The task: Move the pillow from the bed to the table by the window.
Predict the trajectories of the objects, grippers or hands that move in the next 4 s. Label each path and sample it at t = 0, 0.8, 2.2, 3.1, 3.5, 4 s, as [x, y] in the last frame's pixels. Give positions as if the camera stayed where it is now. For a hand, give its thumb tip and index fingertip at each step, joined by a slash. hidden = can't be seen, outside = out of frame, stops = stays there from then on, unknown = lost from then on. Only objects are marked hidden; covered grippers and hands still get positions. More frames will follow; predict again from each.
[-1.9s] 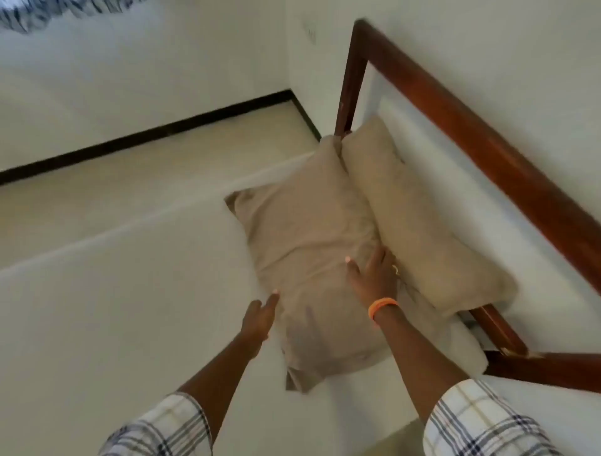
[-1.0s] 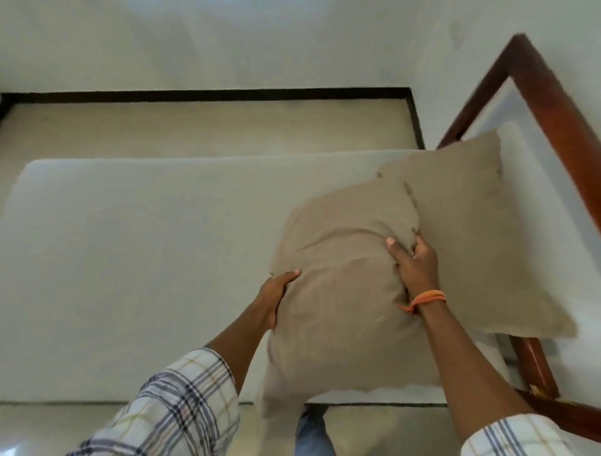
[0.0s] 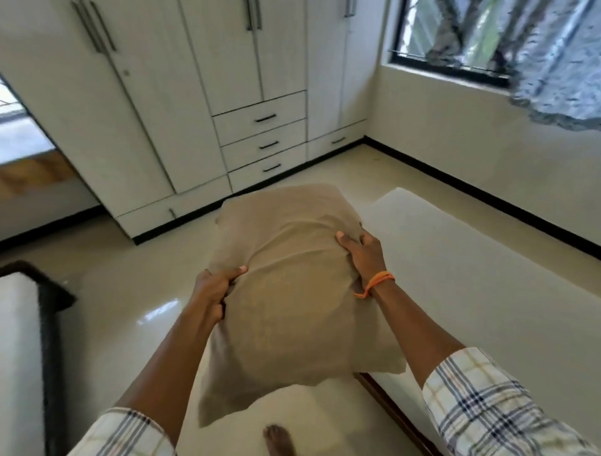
wrinkled taupe pillow: [289, 291] [38, 185] outside outside outside hidden
left hand: [249, 273]/[239, 275] [2, 178]/outside outside outside outside [99, 158]/[106, 159]
right hand: [336, 235]/[340, 233] [74, 147]/[91, 149] [2, 111]/[22, 110] [2, 117]/[18, 111] [13, 146]/[32, 137] [121, 166]/[141, 167]

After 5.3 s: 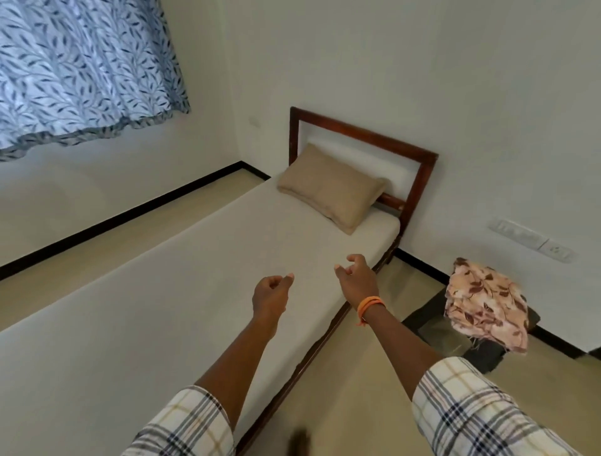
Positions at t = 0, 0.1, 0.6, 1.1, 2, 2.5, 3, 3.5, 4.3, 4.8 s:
smooth beige pillow: [331, 186] [331, 186] [331, 186] [331, 186] [341, 184] [330, 209] [324, 276] outside hidden hidden
left hand: [290, 275]/[287, 282] [303, 247]/[300, 256] [324, 172]/[322, 179] [334, 171]/[333, 178] [324, 189]/[327, 191] [312, 190]/[308, 206] [312, 278]/[299, 290] outside unknown
right hand: [337, 265]/[346, 259] [341, 241]/[350, 237] [352, 170]/[358, 169] [352, 164]/[356, 163] [345, 161]/[343, 161] [335, 171]/[333, 171] [323, 229]/[316, 232] [304, 428]/[291, 425] unknown

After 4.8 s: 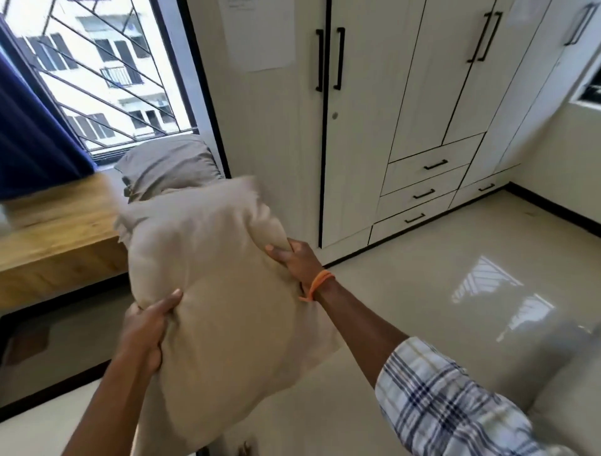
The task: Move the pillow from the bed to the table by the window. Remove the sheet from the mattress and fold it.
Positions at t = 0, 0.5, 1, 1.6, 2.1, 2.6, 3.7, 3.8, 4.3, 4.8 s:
smooth beige pillow: [218, 306] [136, 194] [150, 148] [148, 137] [138, 138] [140, 150] hidden hidden hidden hidden
left hand: [185, 288]/[174, 289] [114, 187]/[111, 190] [128, 147]/[127, 150] [138, 128]/[133, 128] [135, 147]/[114, 162] [218, 196]/[209, 181] outside outside unknown
right hand: [267, 248]/[265, 247] [181, 167]/[186, 168] [173, 119]/[181, 130] [175, 114]/[189, 111] [178, 134]/[192, 127] [223, 200]/[241, 188] outside unknown

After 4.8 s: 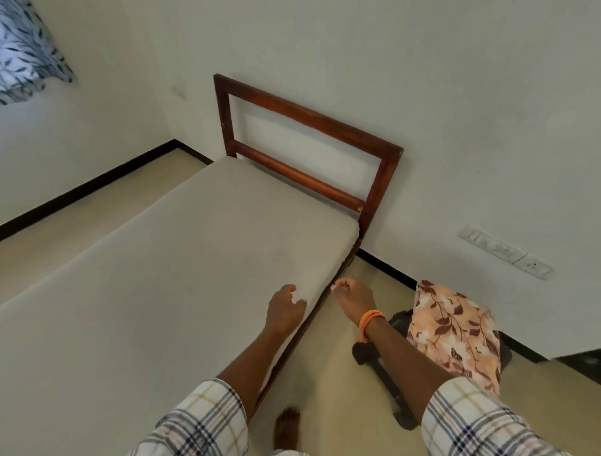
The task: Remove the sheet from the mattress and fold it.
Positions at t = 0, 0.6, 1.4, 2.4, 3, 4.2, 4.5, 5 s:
light grey bed sheet: [141, 310] [141, 310] [263, 219] [239, 227] [197, 230] [191, 236] [203, 232] [203, 261]
left hand: [304, 299]/[295, 286] [317, 229]/[306, 226] [316, 219]/[306, 239] [275, 226]/[277, 227] [241, 213]/[231, 229] [233, 195]/[208, 220] [231, 207]/[218, 222] [229, 252]/[226, 251]
right hand: [334, 286]/[334, 288] [340, 219]/[342, 220] [327, 231]/[327, 230] [277, 229]/[279, 230] [261, 208]/[259, 211] [230, 171]/[233, 175] [233, 225]/[235, 227] [249, 234]/[244, 216]

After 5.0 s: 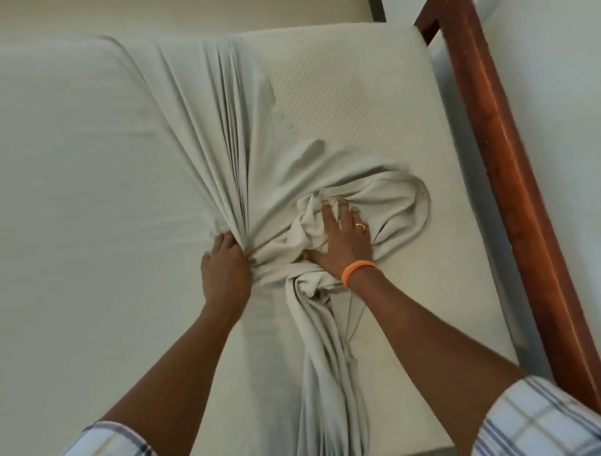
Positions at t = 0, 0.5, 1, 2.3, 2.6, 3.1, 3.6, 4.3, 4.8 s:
light grey bed sheet: [169, 244] [11, 309] outside outside outside outside outside outside outside
left hand: [236, 259]/[237, 248] [149, 350]/[134, 348] outside outside outside outside outside outside outside
right hand: [303, 251]/[328, 202] [223, 361]/[263, 302] outside outside outside outside outside outside outside

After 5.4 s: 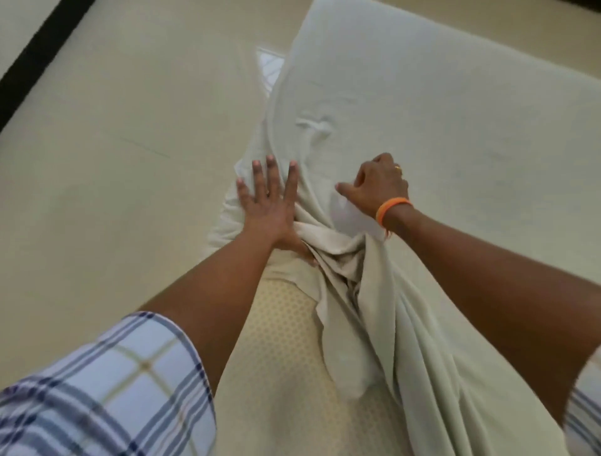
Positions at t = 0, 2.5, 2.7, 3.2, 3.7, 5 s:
light grey bed sheet: [451, 197] [499, 234] [552, 265] outside outside outside
left hand: [323, 255]/[288, 160] [400, 297]/[402, 285] [415, 302]/[429, 280] [484, 400]/[424, 372] [491, 422]/[449, 402] outside
right hand: [340, 186]/[358, 187] [371, 200]/[365, 189] [471, 250]/[468, 245] [530, 424]/[567, 407] outside outside

